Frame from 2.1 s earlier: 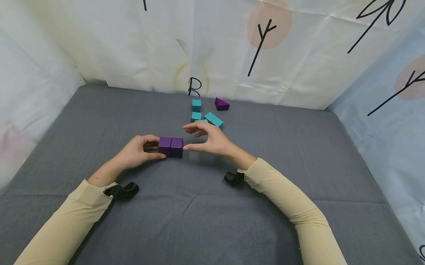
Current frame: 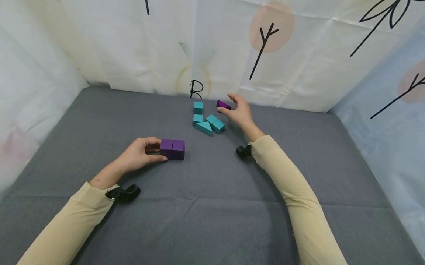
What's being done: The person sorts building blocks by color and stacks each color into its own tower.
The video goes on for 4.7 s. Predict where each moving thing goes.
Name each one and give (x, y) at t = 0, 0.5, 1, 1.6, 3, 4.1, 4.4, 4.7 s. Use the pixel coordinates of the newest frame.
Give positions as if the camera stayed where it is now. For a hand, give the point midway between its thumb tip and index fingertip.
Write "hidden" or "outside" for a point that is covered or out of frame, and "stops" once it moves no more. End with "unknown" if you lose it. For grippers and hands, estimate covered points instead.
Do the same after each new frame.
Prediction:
purple triangular block: (223, 105) (223, 105) (223, 105) (224, 106) (228, 117) (219, 119) (211, 121) (204, 123)
right hand: (222, 101) (221, 103) (221, 105) (220, 107) (223, 113) (215, 118) (210, 121) (204, 123)

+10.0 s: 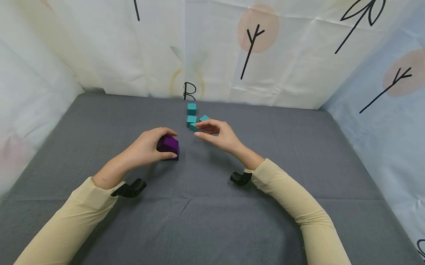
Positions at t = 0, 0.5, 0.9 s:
left hand: (173, 145) (189, 137) (199, 126)
right hand: (195, 130) (206, 126) (215, 122)

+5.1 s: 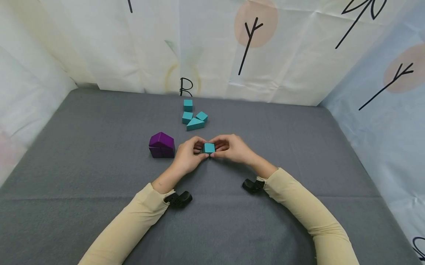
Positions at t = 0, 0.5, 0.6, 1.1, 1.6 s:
right hand: (209, 150) (208, 150) (208, 150) (208, 131) (204, 117)

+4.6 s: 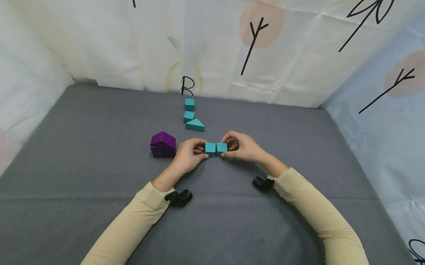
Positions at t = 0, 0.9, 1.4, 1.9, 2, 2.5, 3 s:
right hand: (221, 150) (219, 151) (215, 149) (213, 132) (212, 129) (205, 119) (195, 115)

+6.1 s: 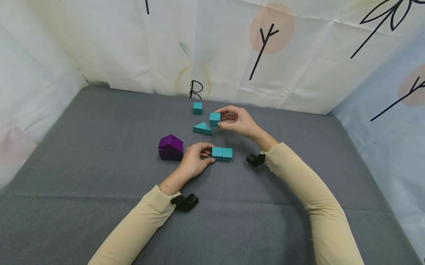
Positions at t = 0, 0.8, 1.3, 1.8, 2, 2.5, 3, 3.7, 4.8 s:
teal cube: (214, 119) (220, 129) (219, 139) (218, 145) (218, 147) stops
right hand: (216, 119) (221, 130) (220, 140) (220, 145) (220, 147) (219, 149) (220, 149) (222, 139) (211, 114)

